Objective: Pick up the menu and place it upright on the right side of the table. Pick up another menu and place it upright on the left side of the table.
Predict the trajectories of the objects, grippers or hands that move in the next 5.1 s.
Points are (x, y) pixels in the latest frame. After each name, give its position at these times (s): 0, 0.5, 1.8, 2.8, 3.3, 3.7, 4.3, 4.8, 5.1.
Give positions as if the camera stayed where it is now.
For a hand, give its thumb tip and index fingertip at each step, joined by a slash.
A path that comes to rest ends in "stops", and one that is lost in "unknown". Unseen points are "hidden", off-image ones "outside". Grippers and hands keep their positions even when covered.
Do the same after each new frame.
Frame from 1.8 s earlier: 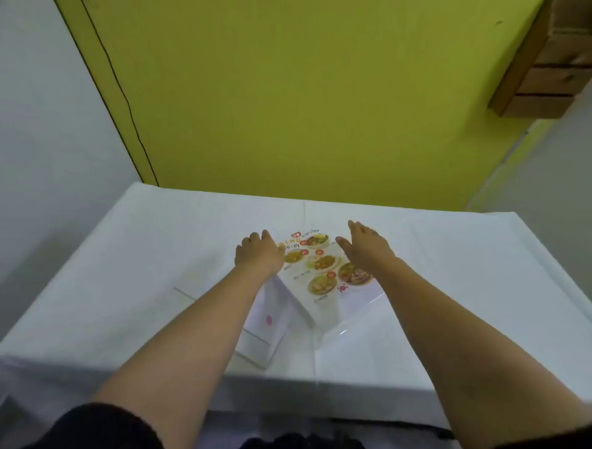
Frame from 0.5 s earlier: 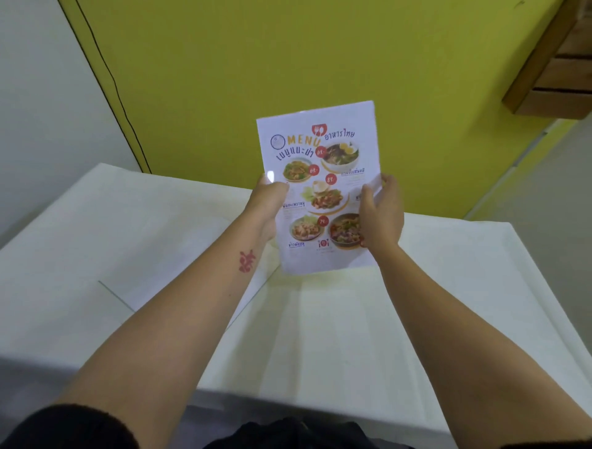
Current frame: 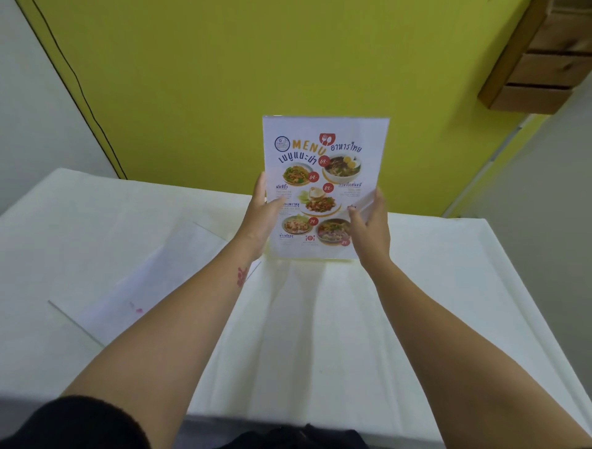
Thai food menu in clear acrylic stand: (320, 191) (328, 195) (333, 198) stops
Chinese food menu in clear acrylic stand: (162, 287) (162, 287) (167, 302) (127, 268) (143, 218) (123, 239) (138, 207) (180, 181) (185, 180)
left hand: (285, 201)/(270, 173) (289, 210)/(273, 178) (183, 312)/(174, 278) (176, 272)/(165, 229) (90, 194)/(94, 176) (47, 222)/(49, 199) (89, 206)/(98, 185) (141, 168)/(142, 156) (151, 190)/(147, 175)
right hand: (354, 205)/(380, 186) (353, 219)/(385, 197) (243, 286)/(263, 277) (192, 211)/(184, 209) (165, 202)/(190, 172) (164, 242)/(216, 203) (201, 202)/(223, 183) (227, 195)/(245, 170) (221, 218)/(247, 190)

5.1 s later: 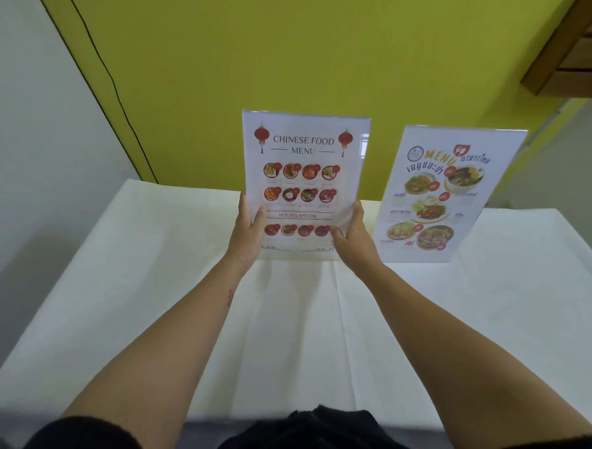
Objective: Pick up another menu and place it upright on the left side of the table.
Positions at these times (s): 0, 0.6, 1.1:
left hand: (265, 203)/(250, 187) (277, 204)/(258, 189) (269, 211)/(257, 199)
right hand: (332, 227)/(352, 196) (339, 229)/(360, 198) (344, 236)/(353, 211)

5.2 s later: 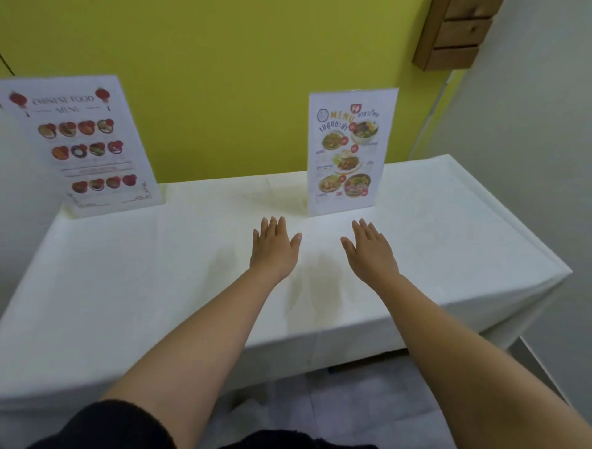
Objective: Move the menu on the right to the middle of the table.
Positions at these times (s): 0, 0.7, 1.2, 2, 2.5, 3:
Thai food menu in clear acrylic stand: (348, 155) (348, 155) (348, 153) (440, 139) (445, 134) (446, 133)
left hand: (295, 233)/(279, 218) (323, 183)/(302, 166) (328, 172)/(303, 158) (430, 149)/(403, 142) (437, 143)/(412, 137) (435, 147)/(413, 136)
right hand: (346, 238)/(357, 222) (375, 193)/(388, 182) (370, 169)/(381, 163) (467, 153)/(469, 148) (468, 151)/(470, 142) (466, 154)/(473, 143)

